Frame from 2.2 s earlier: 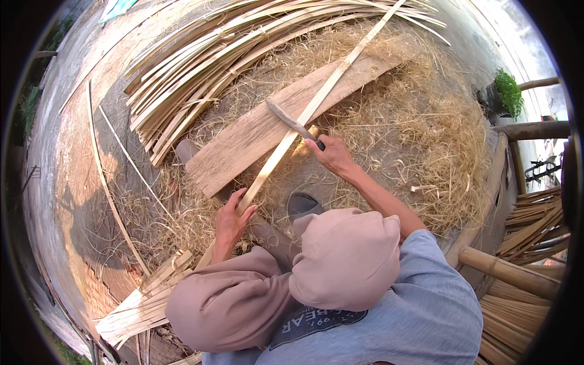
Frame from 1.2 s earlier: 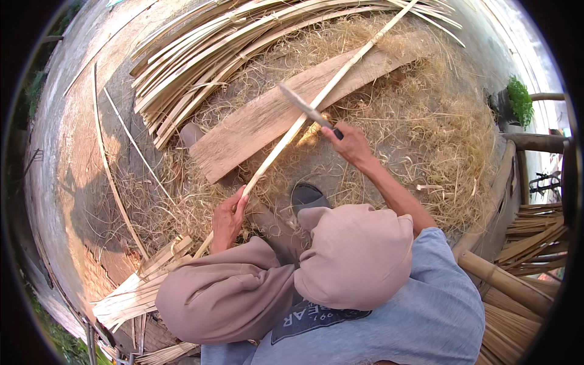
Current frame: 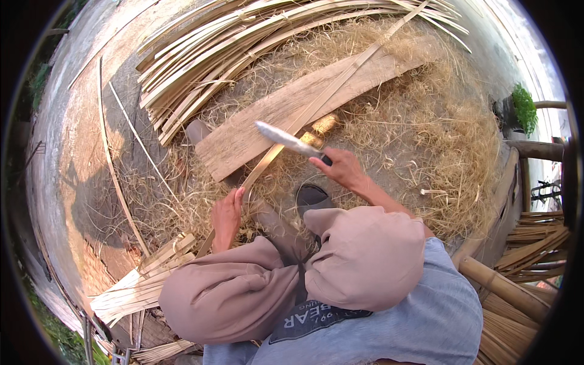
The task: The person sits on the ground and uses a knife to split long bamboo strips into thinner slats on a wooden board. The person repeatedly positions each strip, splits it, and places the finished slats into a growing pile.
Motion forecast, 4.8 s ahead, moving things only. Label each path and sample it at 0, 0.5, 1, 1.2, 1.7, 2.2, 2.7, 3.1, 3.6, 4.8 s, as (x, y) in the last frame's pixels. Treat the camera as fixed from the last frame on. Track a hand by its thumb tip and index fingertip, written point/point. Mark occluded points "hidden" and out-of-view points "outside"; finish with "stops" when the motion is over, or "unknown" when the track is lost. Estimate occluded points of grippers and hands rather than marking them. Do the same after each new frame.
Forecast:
black-handled knife: (296, 144) (319, 133) (350, 108) (362, 88) (325, 114) (335, 121) (366, 83) (406, 83) (313, 150) (354, 102)
long bamboo strip: (297, 126) (300, 133) (309, 129) (313, 124) (302, 132) (297, 137) (302, 129) (289, 139) (284, 149) (292, 139)
left hand: (240, 187)/(239, 197) (241, 205)/(233, 213) (248, 194)/(239, 203) (249, 194)/(239, 203) (242, 206)/(231, 214) (246, 207)/(234, 217) (248, 206)/(236, 214) (220, 230)/(214, 233) (245, 191)/(242, 179) (244, 196)/(236, 189)
right hand: (321, 153)/(336, 155) (344, 136)/(360, 144) (362, 127)/(377, 137) (360, 112)/(375, 126) (337, 132)/(350, 144) (352, 133)/(364, 139) (363, 94)/(375, 110) (398, 84)/(400, 106) (333, 163)/(348, 163) (351, 111)/(360, 130)

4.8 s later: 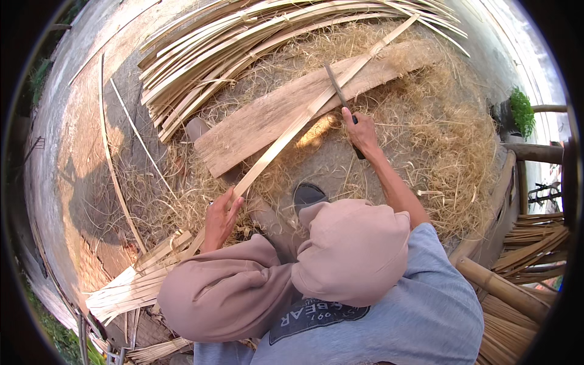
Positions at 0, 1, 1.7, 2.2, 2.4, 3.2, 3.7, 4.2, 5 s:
black-handled knife: (344, 103) (360, 92) (343, 101) (286, 172) (339, 88) (340, 107) (292, 159) (337, 98) (362, 92)
long bamboo strip: (284, 141) (270, 158) (279, 141) (275, 144) (274, 146) (263, 155) (261, 159) (269, 149) (267, 150)
left hand: (238, 198)/(230, 192) (200, 240)/(200, 255) (241, 191)/(233, 198) (244, 190)/(236, 198) (245, 185)/(237, 193) (227, 206)/(222, 211) (235, 195)/(229, 200) (247, 181)/(243, 171) (242, 181)/(245, 176)
right hand: (341, 112)/(351, 130) (371, 102)/(379, 119) (333, 126)/(347, 138) (308, 167)/(326, 167) (349, 103)/(365, 112) (347, 111)/(344, 121) (306, 169)/(311, 181) (344, 122)/(354, 117) (345, 114)/(356, 117)

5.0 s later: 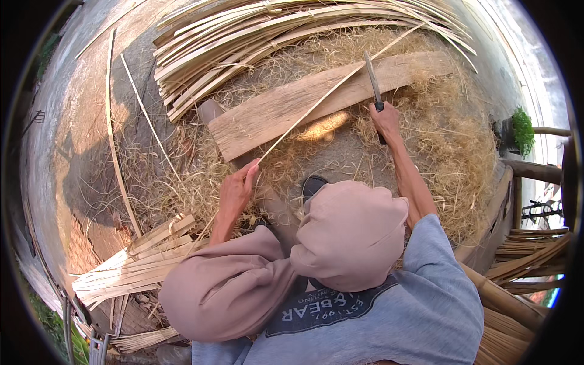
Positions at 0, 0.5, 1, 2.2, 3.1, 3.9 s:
black-handled knife: (377, 95) (334, 97) (317, 111) (366, 102) (384, 101) (327, 109)
long bamboo strip: (281, 139) (279, 136) (270, 147) (261, 158) (276, 148) (279, 143)
left hand: (254, 168)/(256, 163) (253, 162)/(250, 176) (218, 199)/(217, 211) (243, 173)/(238, 161) (221, 204)/(218, 191) (241, 199)/(233, 203)
right hand: (358, 114)/(368, 117) (343, 124)/(354, 123) (345, 132)/(355, 131) (358, 114)/(363, 126) (371, 120)/(378, 128) (344, 139)/(353, 138)

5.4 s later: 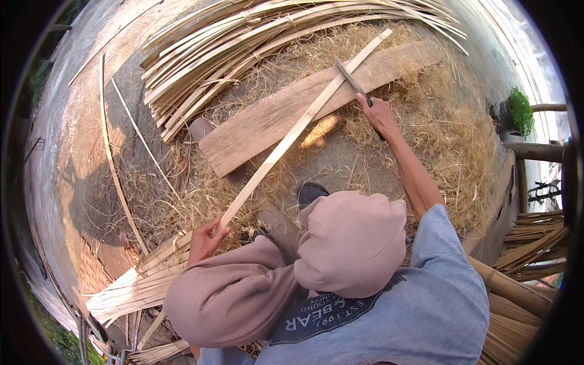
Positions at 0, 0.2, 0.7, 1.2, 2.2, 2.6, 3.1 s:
black-handled knife: (359, 91) (288, 147) (355, 103) (347, 91) (286, 161) (303, 123) (364, 96)
long bamboo strip: (262, 172) (264, 166) (268, 163) (253, 178) (256, 175) (250, 184) (242, 190)
left hand: (228, 223)/(225, 222) (255, 185)/(251, 201) (255, 187)/(249, 200) (218, 232)/(215, 246) (249, 185)/(245, 198) (234, 207)/(233, 219) (219, 229)/(216, 239)
right hand: (357, 99)/(368, 116) (301, 165)/(320, 165) (350, 117)/(360, 135) (347, 99)/(360, 114) (313, 145)/(330, 151) (325, 127)/(342, 137) (353, 100)/(366, 117)

